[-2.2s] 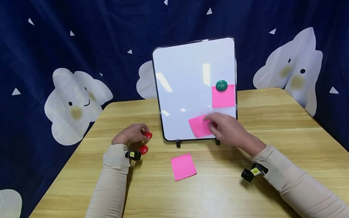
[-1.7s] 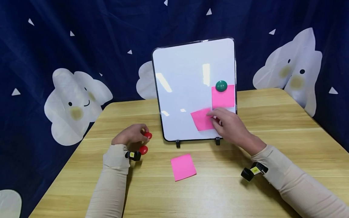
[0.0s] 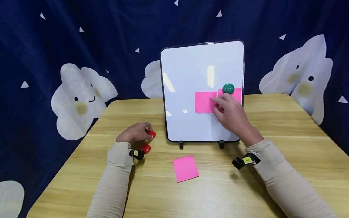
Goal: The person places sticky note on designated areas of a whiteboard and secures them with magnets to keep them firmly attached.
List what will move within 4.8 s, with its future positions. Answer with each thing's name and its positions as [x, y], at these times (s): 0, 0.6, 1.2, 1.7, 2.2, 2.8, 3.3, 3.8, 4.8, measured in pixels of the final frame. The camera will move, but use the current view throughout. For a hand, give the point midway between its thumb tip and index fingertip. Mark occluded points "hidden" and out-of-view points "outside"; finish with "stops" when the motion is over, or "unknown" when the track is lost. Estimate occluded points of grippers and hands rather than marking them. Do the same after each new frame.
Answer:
round red magnet: [152, 134] [152, 134] [153, 132] [153, 131] [152, 125] [153, 119] [153, 116] [154, 112] [158, 105]
left hand: [151, 136] [151, 136] [152, 135] [152, 134] [153, 126] [153, 121] [154, 118] [154, 113] [158, 106]

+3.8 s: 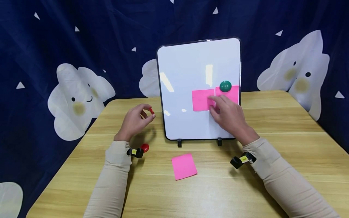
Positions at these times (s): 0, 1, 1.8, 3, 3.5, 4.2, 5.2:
round red magnet: [152, 111] [155, 104] [175, 98] [192, 94] [197, 92] [203, 90] [206, 89]
left hand: [152, 112] [155, 105] [176, 99] [193, 95] [197, 92] [204, 89] [207, 88]

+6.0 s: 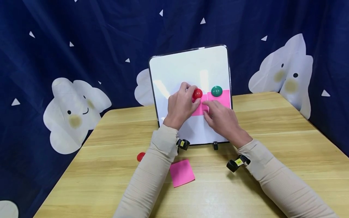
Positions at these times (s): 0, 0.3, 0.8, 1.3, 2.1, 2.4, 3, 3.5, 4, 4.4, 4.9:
round red magnet: [141, 157] [141, 157] [141, 157] [141, 157] [141, 157] [141, 157] [141, 157] [141, 157] [142, 154] [144, 148] [145, 147]
left hand: [198, 93] [195, 95] [183, 113] [174, 119] [155, 130] [152, 137] [146, 147] [143, 153] [144, 151] [145, 147] [144, 146]
right hand: [202, 108] [202, 108] [198, 111] [192, 119] [182, 142] [180, 146] [177, 154] [177, 159] [180, 164] [181, 166] [184, 163]

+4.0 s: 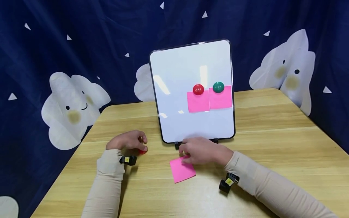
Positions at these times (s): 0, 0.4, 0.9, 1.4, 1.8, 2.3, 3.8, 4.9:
pink sticky note: [183, 169] [183, 169] [183, 166] [182, 160] [181, 156] [180, 149] [181, 124] [176, 109]
round red magnet: [143, 150] [145, 145] [145, 143] stops
right hand: [181, 161] [182, 162] [185, 159] [183, 151] [182, 150] [182, 144] [184, 120] [180, 106]

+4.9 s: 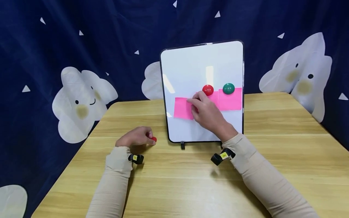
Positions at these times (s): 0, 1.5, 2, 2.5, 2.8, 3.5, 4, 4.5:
pink sticky note: [184, 108] [184, 107] [185, 105] [185, 105] [189, 119] [193, 121] [200, 175] [200, 175]
right hand: [188, 106] [189, 107] [190, 107] [190, 107] [191, 106] [190, 111] [190, 116] [191, 130]

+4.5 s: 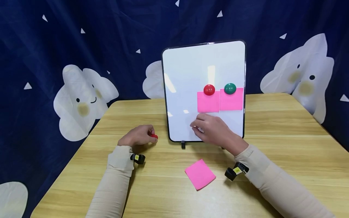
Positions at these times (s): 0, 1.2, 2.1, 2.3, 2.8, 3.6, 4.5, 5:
pink sticky note: [200, 175] [200, 175] [201, 171] [200, 169] [196, 160] [191, 143] [190, 121] [187, 109]
right hand: [192, 129] [199, 164] [200, 160] [201, 158] [196, 149] [197, 136] [195, 117] [191, 106]

